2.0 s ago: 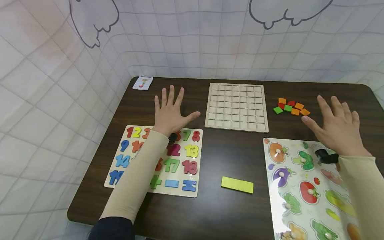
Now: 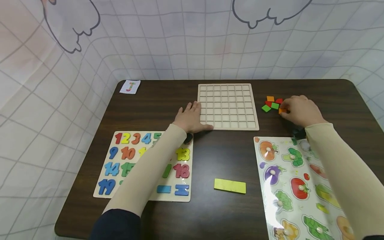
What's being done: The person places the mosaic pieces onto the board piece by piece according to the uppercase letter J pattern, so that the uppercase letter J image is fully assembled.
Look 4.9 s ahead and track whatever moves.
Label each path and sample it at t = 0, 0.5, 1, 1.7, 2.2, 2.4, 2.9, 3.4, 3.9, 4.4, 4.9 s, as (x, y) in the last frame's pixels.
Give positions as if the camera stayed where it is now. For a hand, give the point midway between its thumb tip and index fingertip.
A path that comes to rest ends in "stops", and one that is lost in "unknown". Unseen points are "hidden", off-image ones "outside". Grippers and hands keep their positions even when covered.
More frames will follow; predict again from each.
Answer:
orange square tile: (282, 111) (272, 106) (246, 102) (221, 95) (217, 94) stops
orange square tile: (286, 104) (286, 104) (286, 104) (286, 104) (286, 104) (286, 104) (286, 104) (286, 104) (286, 104) (285, 104) (277, 98)
right hand: (278, 112) (267, 108) (241, 104) (218, 97) (214, 95) (213, 95) (217, 93) (252, 92) (280, 99) (281, 105) (271, 100)

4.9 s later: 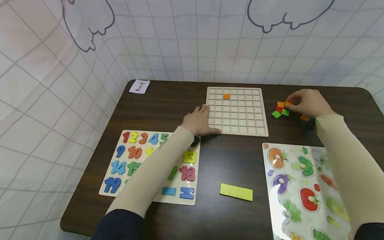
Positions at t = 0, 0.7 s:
orange square tile: (289, 104) (243, 97)
right hand: (282, 105) (239, 98)

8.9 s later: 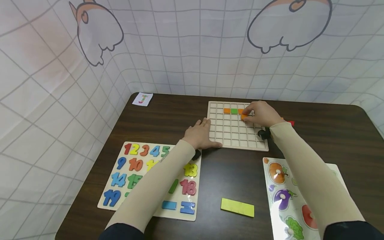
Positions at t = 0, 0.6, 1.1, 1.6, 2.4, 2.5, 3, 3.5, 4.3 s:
orange square tile: (244, 117) (235, 117) stops
green square tile: (275, 130) (275, 130) (275, 130) (275, 130) (274, 129) (274, 129) (277, 128) (274, 128) (236, 123)
right hand: (240, 118) (231, 118) (234, 117) (256, 116) (269, 127) (269, 128) (269, 130) (269, 128) (233, 123)

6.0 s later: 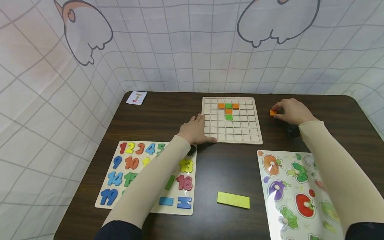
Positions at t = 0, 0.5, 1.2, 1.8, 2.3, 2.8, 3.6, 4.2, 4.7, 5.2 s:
orange square tile: (273, 113) (267, 114) (236, 121) (229, 124) stops
red quarter-circle tile: (286, 116) (286, 116) (286, 116) (286, 116) (286, 116) (285, 119) (284, 124) (278, 125) (272, 125) (247, 126)
right hand: (270, 114) (264, 115) (233, 121) (227, 124) (244, 119) (275, 116) (279, 122) (273, 126) (266, 126) (242, 128)

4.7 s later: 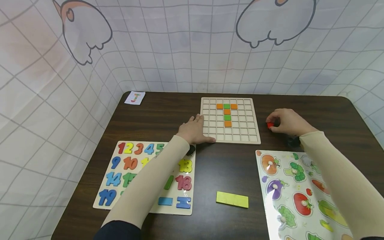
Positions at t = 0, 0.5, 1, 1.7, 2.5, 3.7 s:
red quarter-circle tile: (270, 125) (245, 126) (229, 129) (228, 130) (228, 130) hidden
red quarter-circle tile: (276, 117) (276, 117) (276, 117) (276, 117) (275, 116) (223, 128)
right hand: (264, 125) (240, 128) (225, 130) (239, 121) (271, 116) (221, 128)

